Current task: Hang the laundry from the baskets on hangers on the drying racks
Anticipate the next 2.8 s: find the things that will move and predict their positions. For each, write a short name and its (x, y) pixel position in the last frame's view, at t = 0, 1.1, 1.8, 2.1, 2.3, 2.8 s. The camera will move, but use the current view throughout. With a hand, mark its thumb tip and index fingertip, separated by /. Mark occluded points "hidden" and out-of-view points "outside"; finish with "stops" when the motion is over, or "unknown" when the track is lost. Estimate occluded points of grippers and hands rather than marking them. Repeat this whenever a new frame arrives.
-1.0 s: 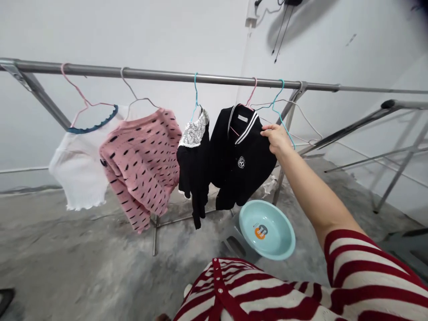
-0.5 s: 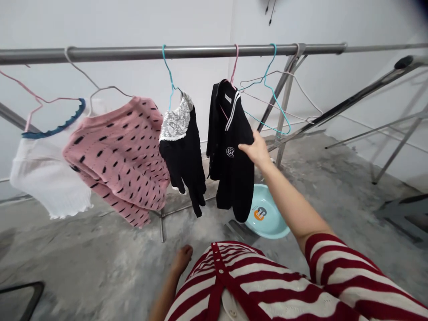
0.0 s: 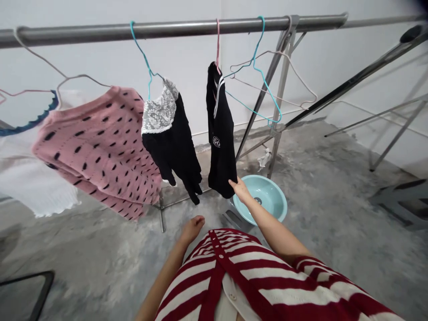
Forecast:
black cardigan with white trim and badge: (221, 143) (215, 144) (195, 150) (204, 145) (198, 145) (198, 145)
black top with white lace collar: (171, 138) (171, 138) (171, 138) (171, 138) (171, 138) (167, 147)
left hand: (203, 220)/(206, 220) (210, 205)/(213, 207) (213, 208)/(210, 215) (189, 203)/(186, 199) (174, 181)/(147, 171) (164, 180)/(167, 176)
right hand: (229, 175)/(227, 173) (243, 167)/(235, 168) (221, 195)/(229, 203) (225, 206)/(228, 210) (223, 219)/(224, 220) (219, 220)/(220, 222)

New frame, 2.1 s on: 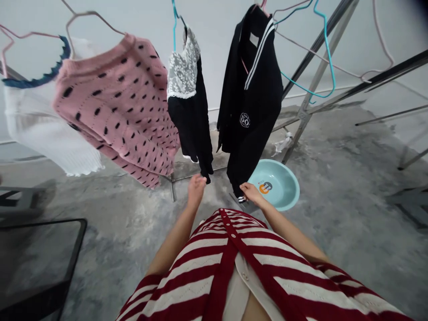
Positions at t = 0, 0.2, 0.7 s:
black top with white lace collar: (190, 107) (190, 107) (189, 117)
left hand: (205, 179)/(202, 176) (195, 155)/(168, 142) (184, 153)/(186, 150)
right hand: (240, 187)/(242, 191) (236, 198)/(237, 200) (232, 199)/(232, 201)

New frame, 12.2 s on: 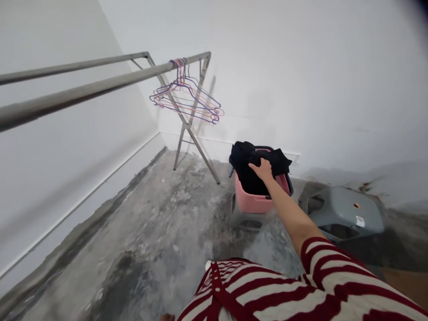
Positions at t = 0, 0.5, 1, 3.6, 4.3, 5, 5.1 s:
black embroidered cardigan: (267, 165) (268, 144) (269, 109) outside outside outside outside

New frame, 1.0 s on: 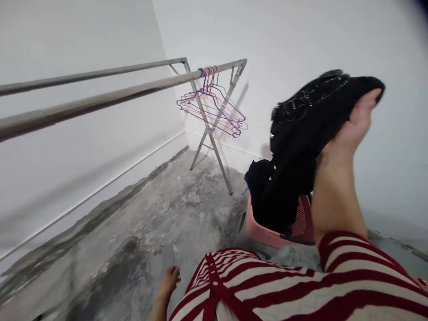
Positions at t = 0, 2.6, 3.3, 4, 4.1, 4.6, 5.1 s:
black embroidered cardigan: (304, 138) outside outside outside outside outside (92, 302)
left hand: (188, 256)/(187, 262) outside/(19, 320) outside outside outside (27, 316)/(35, 298) (71, 288)/(77, 269)
right hand: (375, 95)/(345, 88) outside (57, 277)/(52, 275) (77, 254)/(81, 258) (55, 288)/(61, 283) (96, 233)/(100, 235) (105, 256)/(69, 257)

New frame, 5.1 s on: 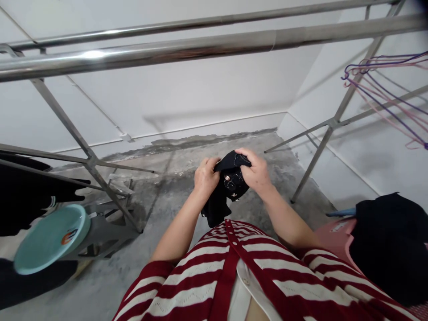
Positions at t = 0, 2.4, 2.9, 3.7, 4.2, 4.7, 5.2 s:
black embroidered cardigan: (226, 185) (210, 187) (200, 181) (207, 182) (218, 186) (209, 190) (209, 195)
purple hanger: (391, 96) (312, 145) (250, 174) (242, 178) (252, 169) (275, 144) (303, 146)
left hand: (216, 168)/(220, 161) (194, 161)/(193, 158) (190, 155)/(191, 151) (214, 181)/(212, 177) (220, 167)/(212, 167) (215, 158)/(211, 158) (212, 177)/(208, 176)
right hand: (245, 166)/(234, 151) (304, 158)/(305, 155) (266, 178)/(259, 174) (249, 181)/(244, 177) (266, 168)/(261, 166) (237, 188)/(233, 185) (216, 192)/(219, 174)

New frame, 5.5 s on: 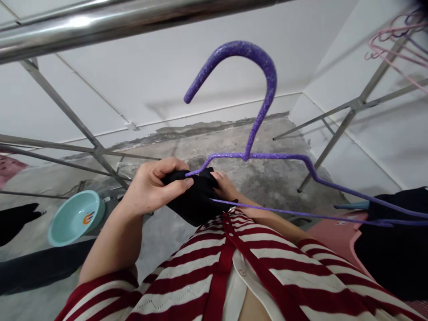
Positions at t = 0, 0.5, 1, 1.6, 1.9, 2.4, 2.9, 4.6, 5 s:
black embroidered cardigan: (197, 196) (192, 189) (206, 170) (216, 185) (218, 180) (200, 174) (177, 186) (39, 197) (64, 191)
purple hanger: (249, 168) (202, 160) (209, 151) (219, 158) (219, 153) (206, 147) (184, 158) outside outside
left hand: (191, 181)/(187, 179) (163, 173)/(167, 166) (178, 162)/(178, 156) (167, 169)/(167, 168) (153, 176)/(148, 163) (133, 173)/(136, 169) (140, 171)/(143, 168) (111, 253)/(122, 247) (126, 243)/(136, 239)
right hand: (212, 188)/(210, 175) (250, 154)/(248, 148) (241, 169)/(238, 163) (247, 163)/(243, 160) (243, 160)/(243, 154) (223, 156)/(225, 150) (210, 158)/(210, 157) outside (120, 217)/(122, 215)

